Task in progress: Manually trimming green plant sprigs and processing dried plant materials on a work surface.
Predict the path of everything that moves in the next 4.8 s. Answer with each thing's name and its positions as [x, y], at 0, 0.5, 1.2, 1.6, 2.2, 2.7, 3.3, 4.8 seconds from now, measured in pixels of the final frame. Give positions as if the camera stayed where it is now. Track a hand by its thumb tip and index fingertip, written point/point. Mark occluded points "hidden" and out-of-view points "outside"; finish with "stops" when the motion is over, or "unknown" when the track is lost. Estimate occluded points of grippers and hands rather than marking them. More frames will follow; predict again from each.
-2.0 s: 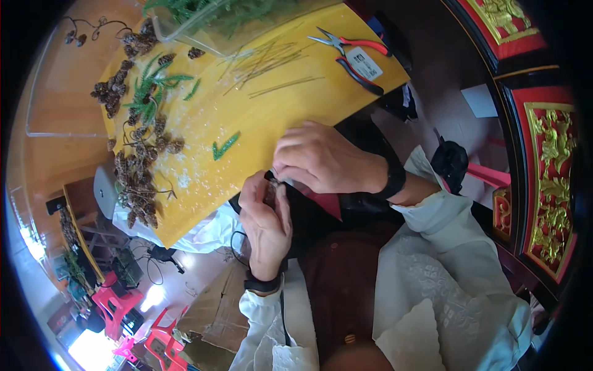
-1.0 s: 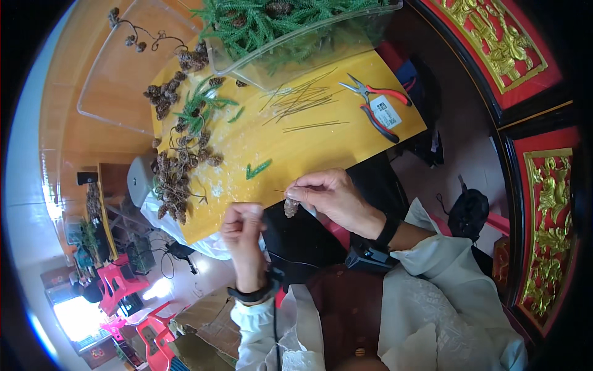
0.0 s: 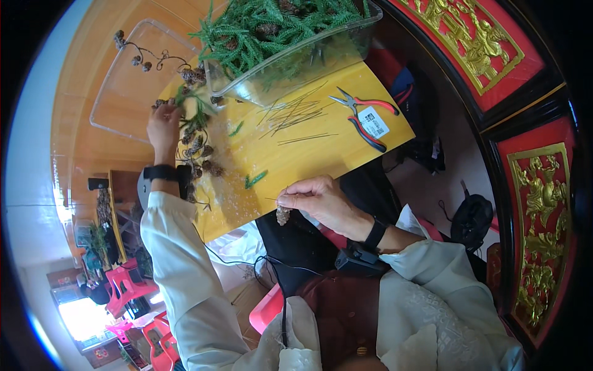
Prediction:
small brown pine cone with wire: [283, 215] [283, 204] [292, 206] [295, 208] [298, 200] hidden hidden [291, 208]
bushy green sprig ring: [192, 107] [206, 165] [270, 183] [276, 187] [282, 185] [285, 189] [286, 197] [300, 205]
left hand: [179, 110]/[176, 110] [199, 172]/[209, 178] [254, 197]/[275, 188] [245, 193]/[244, 178] [274, 193]/[273, 185] [271, 190]/[278, 184] [259, 197]/[265, 190] [280, 200]/[281, 194]
right hand: [283, 201]/[280, 204] [287, 189]/[281, 189] [290, 194]/[290, 191] [290, 192]/[294, 191] [297, 183]/[301, 183] [295, 191]/[299, 186] [287, 209]/[278, 176] [287, 192]/[287, 184]

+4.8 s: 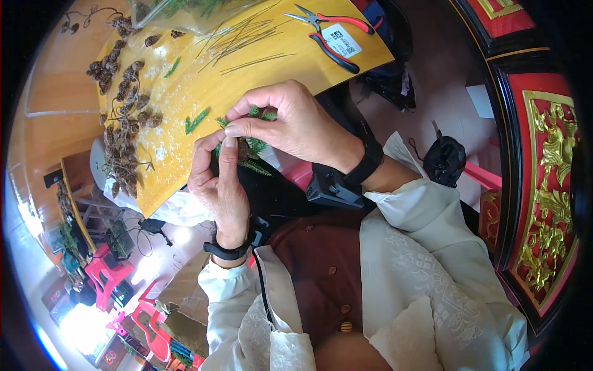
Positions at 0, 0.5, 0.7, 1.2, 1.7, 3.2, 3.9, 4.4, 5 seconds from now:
small brown pine cone with wire: [242, 150] [243, 153] [238, 159] [249, 168] hidden hidden [227, 174] [224, 185] [224, 189]
bushy green sprig ring: [250, 144] [256, 149] [256, 159] [260, 170] [242, 146] [235, 148] [245, 174] [243, 186] [244, 194]
red-handled needle-nose pliers: [327, 30] [327, 30] [327, 30] [327, 30] [327, 30] [260, 104] [260, 133] [257, 137] [254, 145]
left hand: [227, 142]/[228, 135] [228, 136]/[230, 129] [225, 137]/[229, 129] [253, 150]/[254, 147] [231, 140]/[228, 140] [222, 140]/[220, 141] [218, 148]/[214, 123] [223, 161]/[220, 111] [223, 169]/[241, 115]
right hand: [234, 130]/[233, 120] [241, 123]/[241, 121] [240, 126]/[242, 122] [257, 147]/[255, 143] [283, 66]/[290, 37] [247, 126]/[253, 123] [283, 133]/[264, 127] [299, 131]/[269, 123] [291, 136]/[258, 132]

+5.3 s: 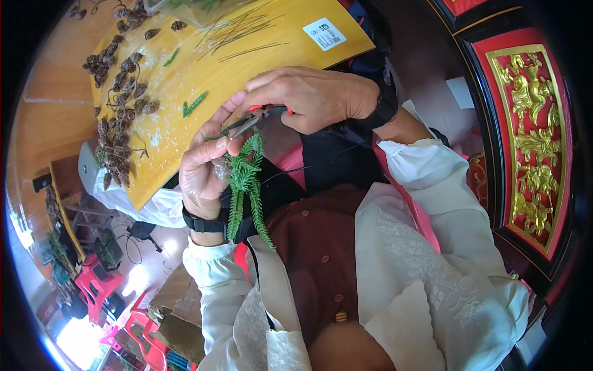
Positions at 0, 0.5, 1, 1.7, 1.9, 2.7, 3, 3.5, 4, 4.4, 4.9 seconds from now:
small brown pine cone with wire: [221, 168] [228, 165] [229, 171] [228, 159] [228, 156] [224, 153] [217, 161] [215, 161] hidden hidden hidden
bushy green sprig ring: [243, 172] [246, 168] [245, 176] [242, 152] [244, 162] [239, 160] [236, 169] [231, 170] [238, 146] stops
red-handled needle-nose pliers: [258, 114] [261, 117] [266, 126] [264, 112] [266, 108] [262, 107] [261, 109] [257, 109] [262, 109] [267, 104] [260, 116]
left hand: [222, 142]/[241, 97] [236, 142]/[233, 99] [235, 149]/[242, 105] [228, 121]/[228, 116] [231, 126]/[233, 121] [225, 124]/[228, 120] [222, 131]/[227, 126] [219, 134]/[228, 134] [226, 125]/[228, 118] stops
right hand: [285, 112]/[254, 110] [289, 117]/[262, 114] [282, 129]/[272, 123] [279, 122]/[281, 108] [275, 116]/[269, 101] [270, 117]/[270, 104] [270, 113]/[262, 101] [271, 108]/[262, 99] [271, 124]/[276, 114] [269, 120]/[277, 113] [264, 133]/[273, 124]

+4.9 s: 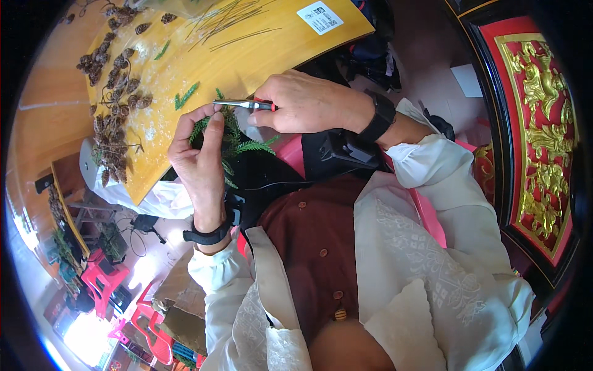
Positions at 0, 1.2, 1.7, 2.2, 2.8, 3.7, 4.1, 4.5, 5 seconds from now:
bushy green sprig ring: [230, 137] [228, 137] [230, 141] [216, 140] [219, 134] [221, 137] [222, 137] [224, 140] [236, 135]
red-handled needle-nose pliers: [253, 105] [250, 104] [246, 98] [217, 95] [241, 100] [242, 106] [244, 107] [243, 109] [259, 105]
left hand: [218, 116]/[217, 109] [215, 116]/[213, 111] [214, 118]/[212, 109] [192, 123]/[192, 110] [208, 124]/[187, 98] [213, 128]/[184, 101] [213, 126]/[174, 103] [214, 127]/[184, 105] [228, 125]/[227, 108]
right hand: [258, 122]/[269, 112] [257, 120]/[274, 110] [262, 108]/[270, 98] [248, 90]/[247, 82] [263, 111]/[256, 111] [253, 123]/[260, 117] [258, 123]/[264, 116] [267, 117]/[270, 109] [276, 113]/[279, 102]

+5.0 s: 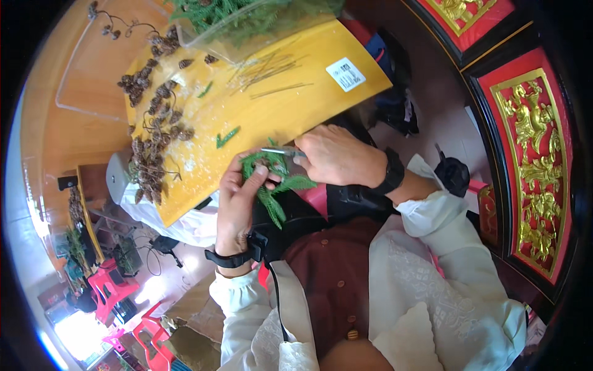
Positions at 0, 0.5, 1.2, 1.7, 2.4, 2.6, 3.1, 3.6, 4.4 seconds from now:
small brown pine cone with wire: [260, 167] [193, 103] hidden hidden hidden hidden hidden hidden hidden
bushy green sprig ring: [271, 176] [204, 110] hidden hidden hidden hidden hidden hidden hidden
red-handled needle-nose pliers: [292, 152] [311, 122] [333, 88] [328, 66] [334, 56] stops
small V-shaped green sprig: [226, 138] [226, 138] [226, 138] [220, 137] [203, 155] [189, 190] [175, 256] [192, 252] hidden
left hand: [265, 167]/[264, 152] [202, 107]/[193, 84] [232, 77]/[217, 56] [216, 144]/[218, 137] [195, 160]/[191, 147] [187, 197]/[182, 183] [173, 263]/[169, 254] [192, 257]/[189, 252] [137, 172]/[134, 164]
right hand: [305, 160]/[309, 150] [309, 128]/[316, 124] [330, 99]/[338, 87] [319, 78]/[338, 61] [312, 64]/[329, 39] [316, 64]/[331, 40] [323, 57]/[333, 36] [327, 50]/[333, 31] [324, 57]/[331, 39]

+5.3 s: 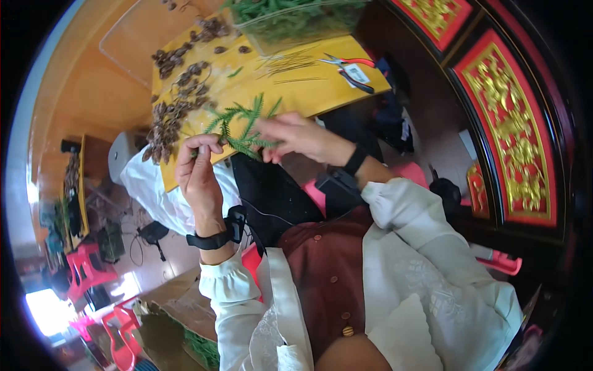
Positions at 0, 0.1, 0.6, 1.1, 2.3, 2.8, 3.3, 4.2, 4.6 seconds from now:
small brown pine cone: [244, 49] [244, 49] [244, 49] [244, 49] [244, 49] [244, 49] [229, 52] [232, 97] [157, 201]
left hand: [204, 146]/[211, 141] [208, 138]/[215, 133] [213, 134]/[196, 127] [207, 137]/[197, 131] [201, 126]/[192, 119] [229, 53]/[222, 52] [226, 51]/[221, 46] [228, 104]/[226, 92] [152, 206]/[151, 197]
right hand: [258, 122]/[255, 141] [252, 121]/[252, 142] [302, 76]/[305, 72] [305, 71]/[305, 67] [292, 52]/[292, 51] [312, 97]/[314, 98] [312, 105]/[313, 100] [313, 102]/[312, 97] [322, 94]/[321, 92]

